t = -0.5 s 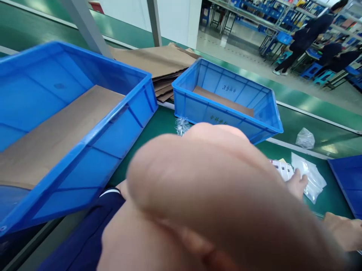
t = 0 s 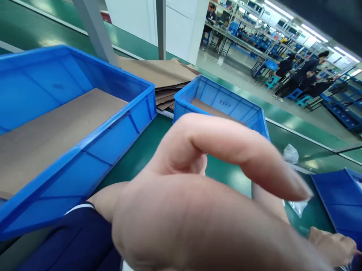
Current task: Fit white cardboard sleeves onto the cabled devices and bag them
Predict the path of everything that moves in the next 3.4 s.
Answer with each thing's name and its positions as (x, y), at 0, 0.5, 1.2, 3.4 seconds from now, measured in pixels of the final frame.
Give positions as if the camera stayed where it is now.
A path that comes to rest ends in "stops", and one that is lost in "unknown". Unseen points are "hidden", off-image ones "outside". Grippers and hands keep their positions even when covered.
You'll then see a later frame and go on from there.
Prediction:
blue plastic bin with printed characters: hidden hidden (224, 108) (227, 123)
brown cardboard liner sheet: (212, 110) (212, 110) (214, 121) (274, 54)

